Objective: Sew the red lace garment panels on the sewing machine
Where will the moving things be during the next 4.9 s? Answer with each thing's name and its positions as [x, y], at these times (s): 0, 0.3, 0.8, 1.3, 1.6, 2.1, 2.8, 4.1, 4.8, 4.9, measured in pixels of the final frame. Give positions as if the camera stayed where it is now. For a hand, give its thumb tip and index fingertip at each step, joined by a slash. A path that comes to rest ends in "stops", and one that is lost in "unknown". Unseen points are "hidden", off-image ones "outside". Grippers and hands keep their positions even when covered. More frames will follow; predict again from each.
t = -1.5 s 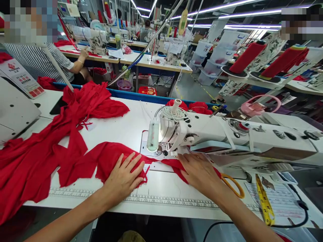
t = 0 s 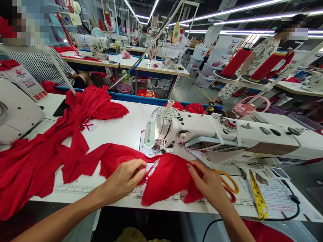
red lace bra garment: [154, 168] [147, 164] [145, 170] [87, 210] [126, 169] [141, 169] [146, 164] [148, 168] [148, 165] [148, 165]
left hand: [145, 166]/[146, 171] [135, 170]/[141, 164] [140, 163]/[136, 165] unknown
right hand: [189, 163]/[187, 167] [158, 176]/[153, 171] [181, 168]/[174, 164] [94, 167]/[77, 156] [147, 199]/[152, 183] [199, 176]/[183, 163] [182, 173]/[167, 165] [154, 171]/[148, 170] [149, 171]/[149, 158] [149, 171]/[150, 158]

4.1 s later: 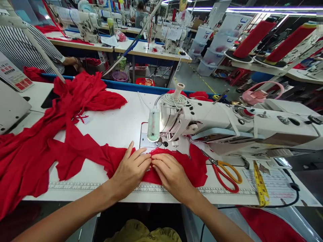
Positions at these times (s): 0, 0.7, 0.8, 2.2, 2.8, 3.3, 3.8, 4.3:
left hand: [148, 165]/[151, 162] [147, 159]/[150, 150] [147, 159]/[150, 150] [143, 166]/[152, 161] [141, 166]/[152, 161] [143, 166]/[148, 154] [143, 165]/[148, 155] [142, 164]/[149, 157]
right hand: [157, 166]/[151, 165] [151, 165]/[151, 152] [151, 165]/[152, 152] [149, 170]/[151, 148] [150, 171]/[151, 148] [149, 173]/[151, 148] stops

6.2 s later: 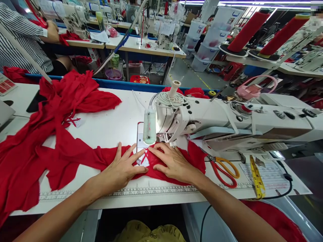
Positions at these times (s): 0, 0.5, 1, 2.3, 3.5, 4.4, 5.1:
left hand: [133, 168]/[146, 170] [131, 170]/[150, 169] [148, 183]/[153, 174] [142, 184]/[150, 175] [142, 182]/[148, 176] [141, 181]/[148, 176] [147, 172]/[152, 166]
right hand: [156, 164]/[148, 148] [156, 163]/[148, 148] [158, 162]/[148, 148] [159, 167]/[153, 166] [155, 170]/[156, 176] [165, 164]/[165, 168] [153, 166]/[154, 172]

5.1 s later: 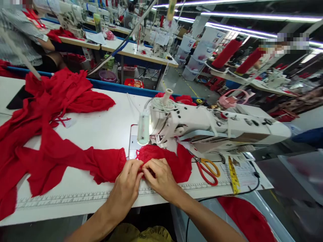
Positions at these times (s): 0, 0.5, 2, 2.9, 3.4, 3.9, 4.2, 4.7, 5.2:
red lace bra garment: [144, 159] [140, 162] [138, 165] [137, 164] [137, 165] stops
scissors with red and orange handles: [204, 167] [204, 167] [211, 185] [159, 181] [208, 177] [211, 175] stops
left hand: [139, 173]/[144, 167] [138, 172]/[138, 170] [132, 168]/[135, 172] [132, 167]/[135, 173] [141, 183]/[140, 172] [139, 190]/[136, 175] [138, 187]/[134, 171] [136, 184]/[134, 171] [134, 182]/[134, 171]
right hand: [145, 167]/[145, 173] [175, 167]/[170, 165] [209, 185]/[210, 184] [163, 181]/[167, 182] [202, 180]/[205, 179] unknown

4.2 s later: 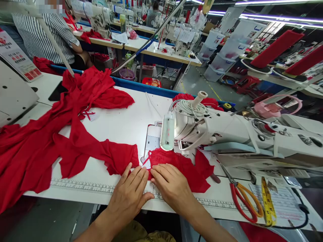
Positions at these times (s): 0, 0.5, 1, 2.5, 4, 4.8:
red lace bra garment: [151, 165] [151, 164] [151, 166] hidden [155, 181] [130, 177]
left hand: [153, 190]/[150, 172] [151, 186]/[150, 172] [150, 184]/[150, 172] unknown
right hand: [154, 176]/[150, 171] [161, 166]/[154, 164] [162, 172]/[154, 171] [193, 174]/[181, 164] [215, 173]/[214, 175] [120, 211]/[109, 181]

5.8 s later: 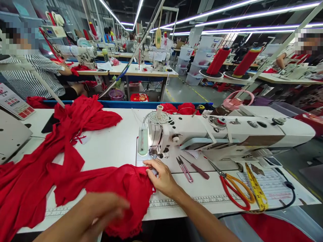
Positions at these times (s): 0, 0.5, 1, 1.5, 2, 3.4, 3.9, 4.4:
red lace bra garment: [121, 188] [122, 195] [117, 195] [117, 200] [124, 193] hidden hidden [121, 191]
right hand: [149, 168]/[142, 164] [149, 169]/[141, 167] [141, 174]/[140, 179] [139, 176]/[140, 173] [149, 170]/[147, 169] unknown

